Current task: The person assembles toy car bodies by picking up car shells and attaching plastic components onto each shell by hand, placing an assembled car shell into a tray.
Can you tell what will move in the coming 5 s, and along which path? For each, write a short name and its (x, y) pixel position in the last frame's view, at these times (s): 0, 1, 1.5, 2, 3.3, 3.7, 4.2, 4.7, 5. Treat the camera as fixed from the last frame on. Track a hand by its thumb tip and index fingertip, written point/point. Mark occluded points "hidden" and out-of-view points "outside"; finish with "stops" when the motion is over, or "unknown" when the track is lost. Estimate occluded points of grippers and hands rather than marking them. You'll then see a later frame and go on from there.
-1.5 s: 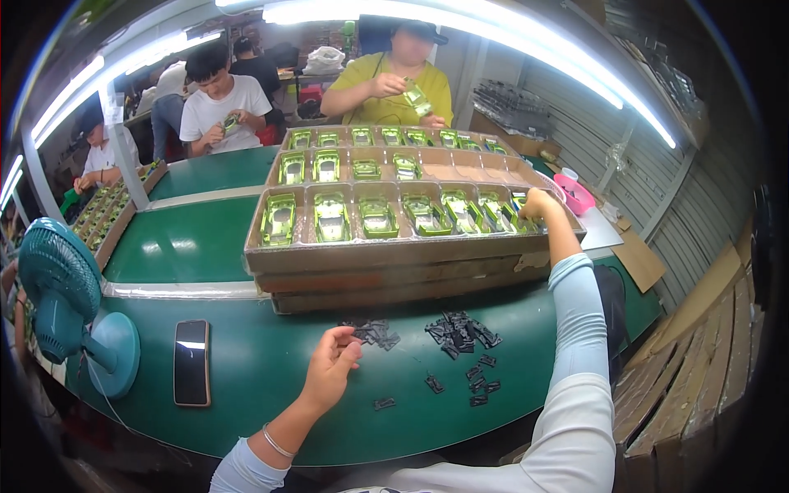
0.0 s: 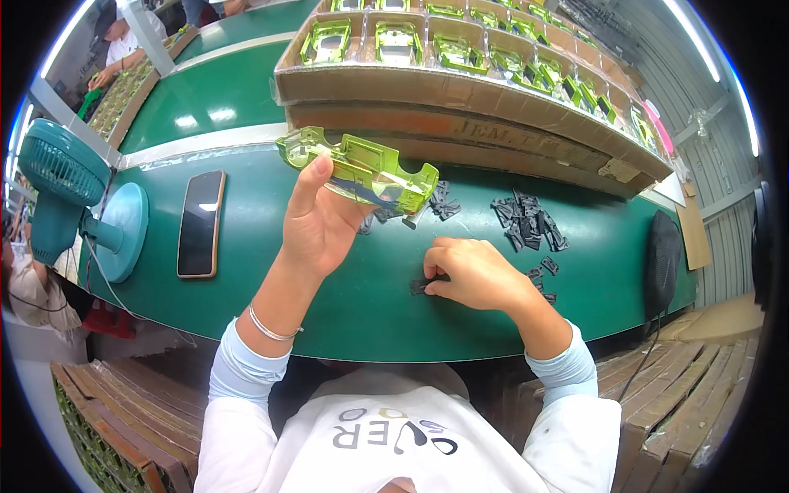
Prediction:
green toy car shell: (360, 173) (391, 189) (429, 228) (435, 238) (429, 233) (434, 238) (448, 226) (455, 242) (450, 237)
small black plastic panel: (423, 286) (435, 243) (443, 214) (460, 246) hidden hidden hidden hidden hidden
left hand: (316, 153)/(353, 141) (385, 205)/(382, 153) (453, 272)/(436, 203) (441, 272)/(447, 206) (439, 266)/(436, 206) (449, 283)/(442, 208) (466, 277)/(436, 192) (456, 258)/(432, 182) (465, 263)/(424, 169)
right hand: (434, 288)/(437, 273) (466, 227)/(466, 219) (461, 227)/(461, 215) (470, 234)/(462, 225) (436, 256)/(434, 240) (441, 277)/(438, 261) (455, 251)/(448, 247) (467, 235)/(465, 225) (464, 239)/(460, 234)

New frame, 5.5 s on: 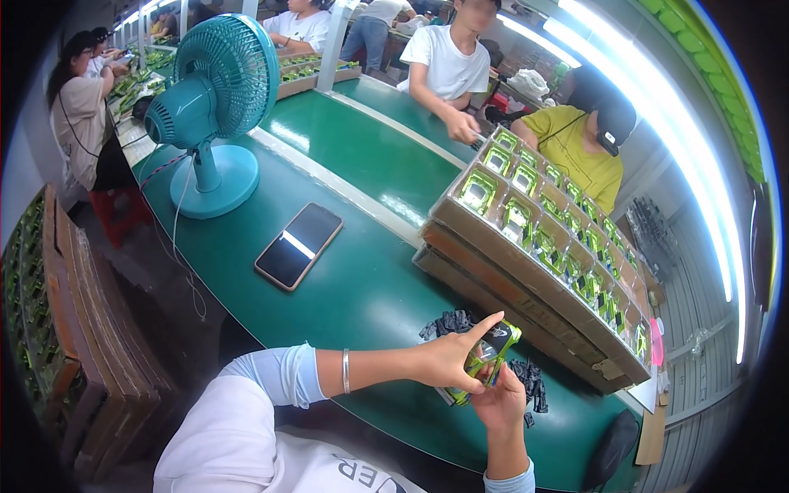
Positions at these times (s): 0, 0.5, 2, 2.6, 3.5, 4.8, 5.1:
green toy car shell: (485, 359) (492, 348) (496, 360) (496, 362) (461, 306) (464, 343) (456, 342)
small black plastic panel: hidden hidden hidden hidden (479, 332) (485, 353) hidden
left hand: (480, 388)/(499, 314) (476, 378)/(512, 323) (493, 350)/(504, 357) (497, 367)/(506, 367) (477, 323)/(488, 336) (468, 325)/(484, 344) (457, 319)/(471, 342)
right hand: (505, 366)/(493, 363) (486, 365)/(483, 359) (481, 371)/(475, 368) (490, 369)/(474, 380) (497, 354)/(484, 357) (514, 386)/(515, 377) (525, 418)/(529, 411)

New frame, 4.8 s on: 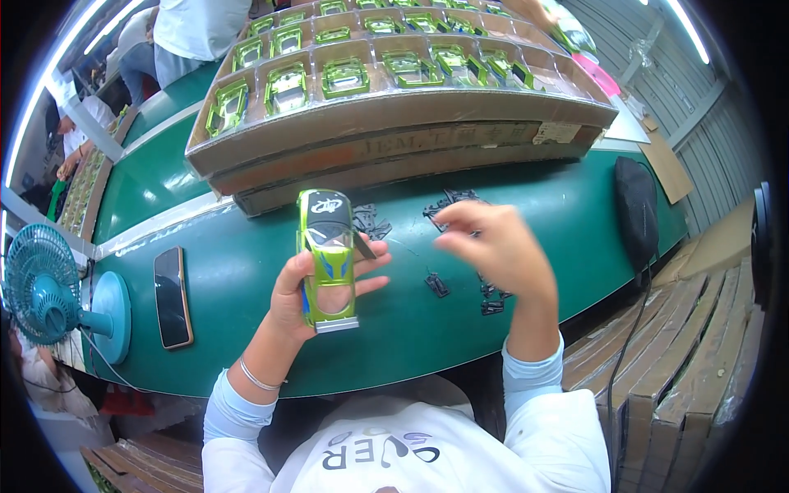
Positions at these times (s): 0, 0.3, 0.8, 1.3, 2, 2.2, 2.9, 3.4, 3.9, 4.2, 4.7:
green toy car shell: (328, 259) (332, 257) (331, 249) (324, 234) (309, 228) (318, 230) (342, 239) (344, 239) (345, 240) (355, 245) (366, 254)
small black plastic panel: hidden (508, 248) (383, 209) (373, 207) (367, 218) (365, 229) (357, 224) (356, 226) (357, 226) (364, 235) hidden
left hand: (304, 244)/(362, 234) (308, 237)/(351, 241) (290, 232)/(349, 235) (279, 215)/(331, 220) (263, 216)/(310, 195) (267, 221)/(310, 196) (355, 264)/(344, 207) (361, 265)/(344, 210) (368, 269)/(351, 214) (379, 276)/(361, 222) (383, 288)/(363, 229)
right hand: (443, 245)/(443, 231) (508, 252)/(508, 241) (399, 218)/(396, 210) (384, 213)/(384, 199) (392, 215)/(381, 203) (385, 221)/(372, 211) (373, 235)/(377, 235) (371, 237)/(377, 235) (374, 234)/(380, 235) (376, 236)/(384, 236) (374, 246)/(375, 235)

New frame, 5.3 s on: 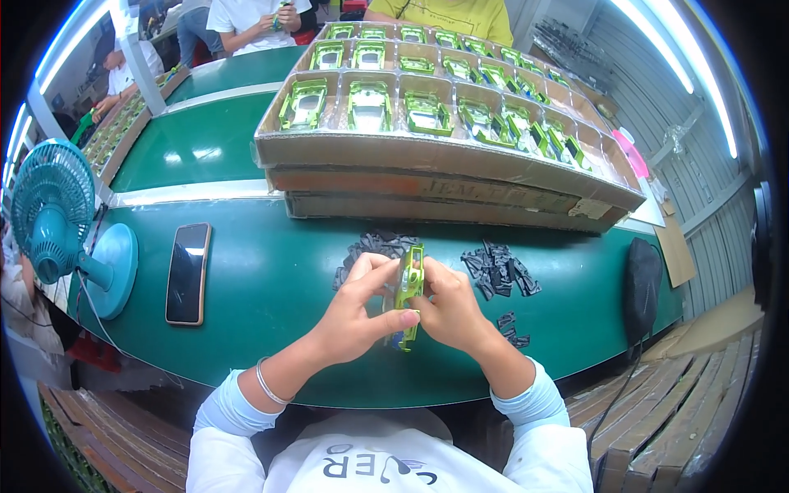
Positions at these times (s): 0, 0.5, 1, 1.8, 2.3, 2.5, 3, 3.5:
green toy car shell: (408, 293) (398, 267) (402, 275) (378, 262) (381, 263) (383, 268) (384, 262) (392, 256)
left hand: (417, 319)/(414, 266) (398, 277)/(402, 249) (406, 290)/(409, 260) (355, 249)/(389, 251) (360, 251)/(394, 254) (360, 253)/(396, 259) (358, 250)/(403, 252) (395, 298)/(379, 239)
right hand: (404, 289)/(406, 273) (408, 275)/(403, 267) (410, 271)/(402, 272) (418, 275)/(427, 275) (419, 271)/(436, 285) (419, 272)/(438, 285) (431, 262)/(412, 278) (404, 292)/(408, 281)

